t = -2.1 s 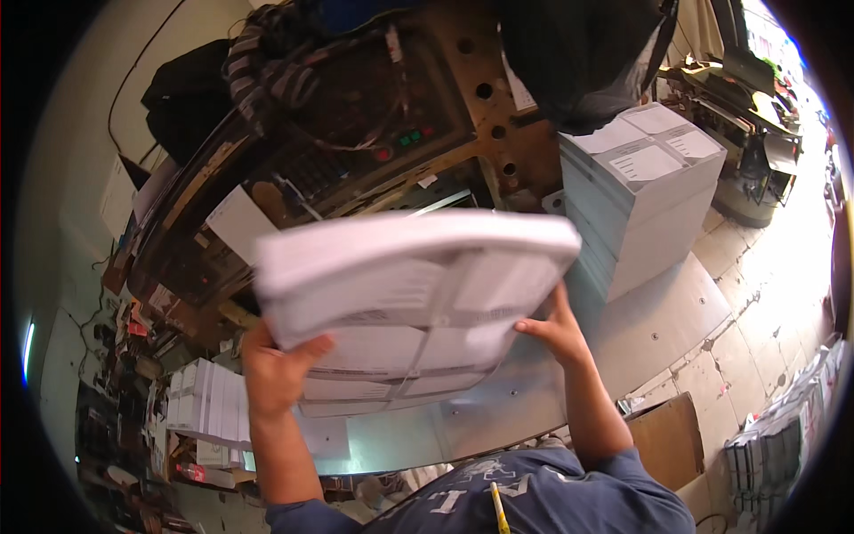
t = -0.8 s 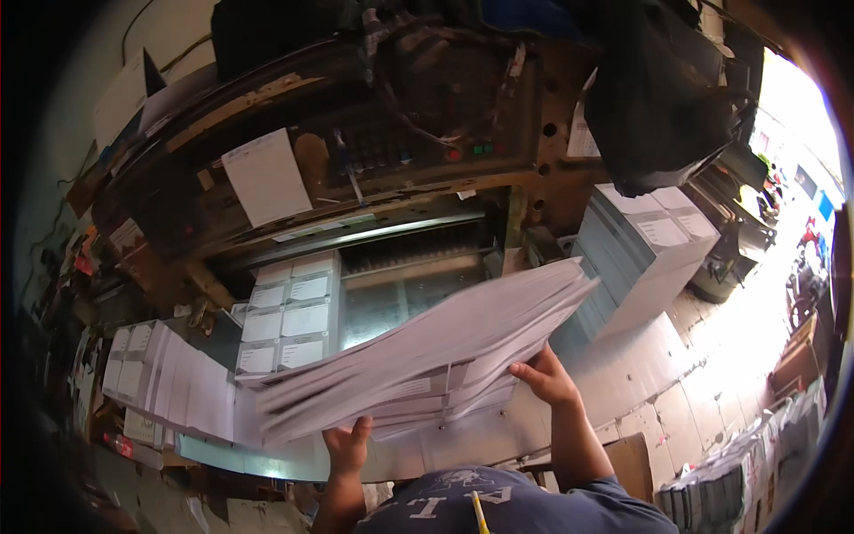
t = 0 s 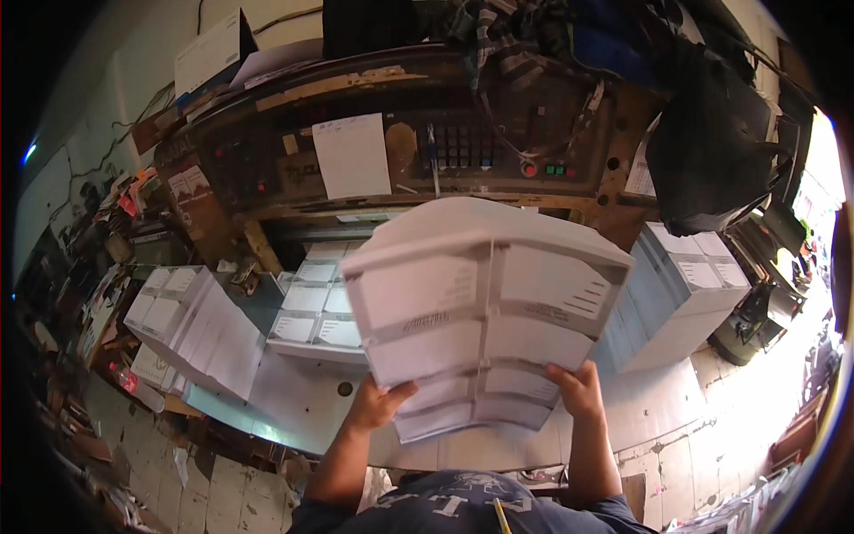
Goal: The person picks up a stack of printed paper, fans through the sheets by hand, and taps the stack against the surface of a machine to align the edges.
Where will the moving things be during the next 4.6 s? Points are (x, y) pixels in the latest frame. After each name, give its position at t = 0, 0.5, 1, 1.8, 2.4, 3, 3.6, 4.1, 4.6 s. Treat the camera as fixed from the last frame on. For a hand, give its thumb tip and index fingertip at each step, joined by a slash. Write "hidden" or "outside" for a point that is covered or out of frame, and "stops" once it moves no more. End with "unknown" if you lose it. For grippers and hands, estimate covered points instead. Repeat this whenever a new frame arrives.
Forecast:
stack of printed paper sheets: (483, 327) (490, 344) (480, 335) (474, 336) (491, 334) (467, 334) (468, 323) (473, 318) (474, 318)
left hand: (419, 387)/(419, 371) (415, 384)/(408, 356) (422, 385)/(410, 359) (413, 374)/(406, 358) (421, 373)/(413, 358) (415, 379)/(400, 351) (410, 379)/(390, 348) stops
right hand: (549, 372)/(546, 365) (550, 378)/(556, 354) (537, 373)/(548, 351) (536, 371)/(540, 358) (544, 373)/(553, 351) (532, 373)/(535, 354) (591, 295)/(590, 266) (567, 315)/(608, 260) (566, 321)/(611, 268)

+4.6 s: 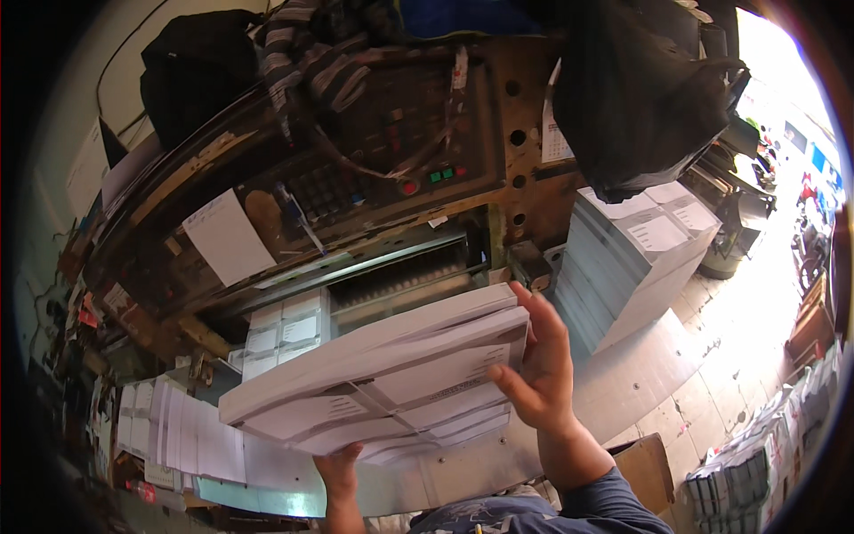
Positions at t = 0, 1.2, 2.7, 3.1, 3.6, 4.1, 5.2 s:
stack of printed paper sheets: (390, 380) (400, 393) (365, 409) (379, 405) (443, 409) (478, 442) (455, 449)
left hand: (360, 445)/(330, 417) (362, 449)/(343, 428) (375, 449)/(365, 435) (378, 444)/(369, 430) (365, 444)/(359, 414) (420, 399)/(428, 392) (490, 530)/(507, 513)
right hand: (484, 372)/(527, 292) (486, 411)/(490, 383) (358, 417)/(305, 328) (359, 406)/(347, 358) (587, 353)/(599, 293) (577, 462)/(573, 460) (523, 494)/(531, 477)

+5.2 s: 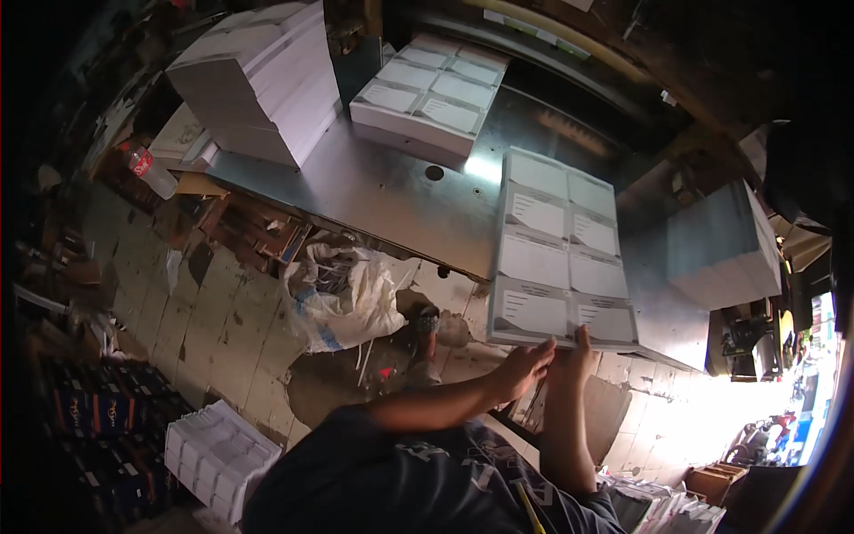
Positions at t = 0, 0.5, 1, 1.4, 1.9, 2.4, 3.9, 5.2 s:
stack of printed paper sheets: (563, 248) (540, 272) (553, 245) (553, 219) (562, 218) (548, 214) (536, 205) (532, 197)
left hand: (547, 342)/(548, 342) (501, 336)/(503, 331) (516, 296)/(516, 295) (481, 263)/(495, 263) (476, 256)/(488, 256) (492, 269)/(493, 269) (477, 306)/(487, 303) (501, 263)/(507, 278)
right hand: (583, 328)/(590, 321) (596, 387)/(566, 362) (587, 315)/(577, 314) (572, 280)/(575, 287) (570, 279)/(565, 290) (572, 287)/(570, 286) (493, 291)/(505, 248) (502, 288)/(513, 253)

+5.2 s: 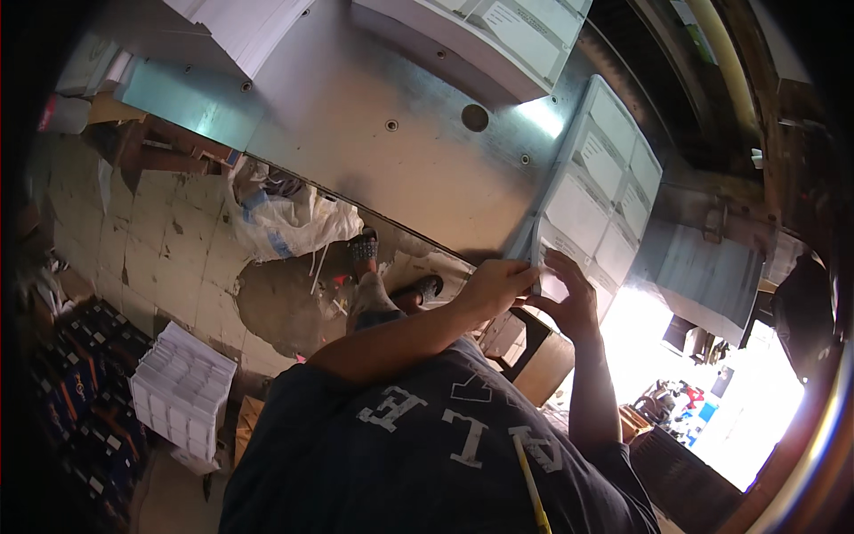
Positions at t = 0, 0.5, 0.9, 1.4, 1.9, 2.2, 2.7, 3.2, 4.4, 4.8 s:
left hand: (536, 270)/(534, 285) (526, 285)/(516, 280) (532, 313)/(518, 285) (499, 291)/(491, 289) (526, 278)/(526, 264) (523, 277)/(521, 262) (520, 276)/(520, 261) (521, 277)/(521, 260) (522, 285)/(524, 254) (527, 286)/(521, 249)
right hand: (528, 299)/(551, 258) (522, 298)/(547, 259) (514, 246)/(553, 241) (539, 248)/(555, 246) (548, 248)/(552, 245) (547, 249)/(553, 245) (546, 250)/(554, 246) (545, 250)/(554, 246) (533, 245)/(553, 246) (541, 246)/(554, 246)

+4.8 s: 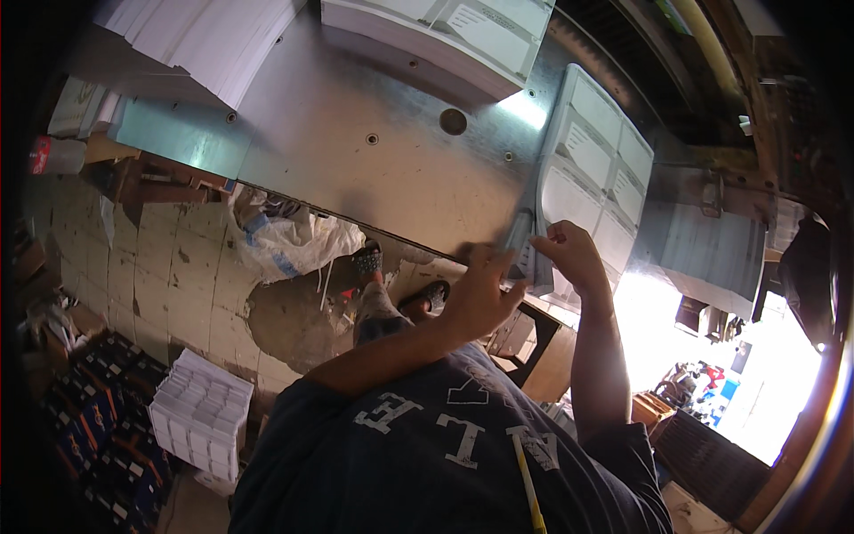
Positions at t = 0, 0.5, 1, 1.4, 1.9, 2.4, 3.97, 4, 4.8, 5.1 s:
stack of printed paper sheets: (591, 184) (592, 189) (592, 188) (592, 191) (588, 189) (596, 202) (599, 202) (601, 203) (597, 201) (589, 183)
left hand: (523, 282)/(514, 246) (536, 296)/(532, 275) (543, 308)/(535, 268) (531, 307)/(520, 268) (488, 279)/(483, 257) (486, 249)/(488, 231) (497, 234)/(489, 238) (500, 235)/(491, 242) (499, 240)/(499, 236) (489, 240)/(484, 232)
right hand: (535, 241)/(549, 240) (523, 238)/(547, 237) (522, 237)/(548, 237) (521, 238)/(547, 236) (497, 235)/(521, 228) (500, 232)/(519, 223) (504, 223)/(509, 213) (503, 223)/(508, 212) (493, 218)/(504, 206) (486, 217)/(506, 203)

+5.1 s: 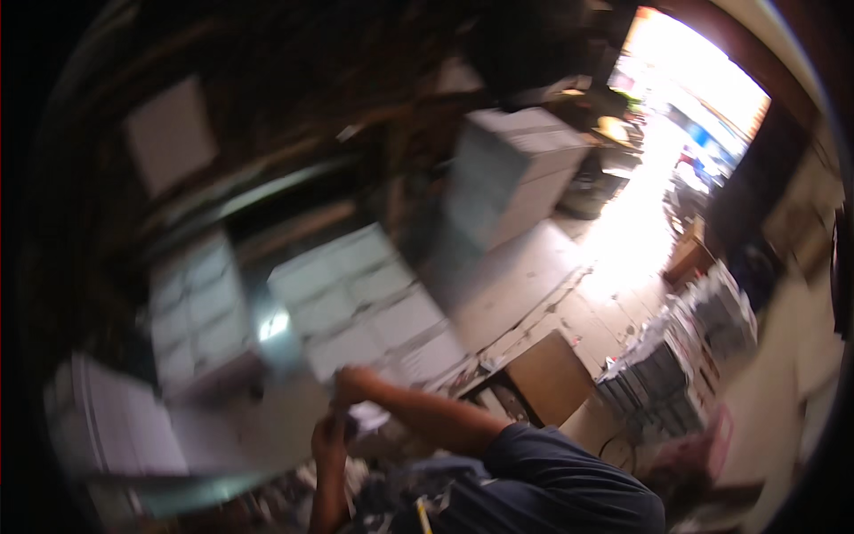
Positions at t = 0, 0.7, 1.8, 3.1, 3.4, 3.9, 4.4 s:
stack of printed paper sheets: (363, 314) (351, 325) stops
left hand: (344, 419)/(344, 416) (363, 424)/(363, 414) (366, 426)/(367, 414) (383, 432)/(355, 415) (390, 433)/(358, 417) (383, 424)/(354, 408) (382, 406)/(373, 392)
right hand: (338, 406)/(348, 382) (355, 396)/(373, 379) (354, 397)/(371, 378) (360, 390)/(372, 377) (361, 390)/(372, 377) (362, 383)/(370, 376) (364, 377)/(366, 375)

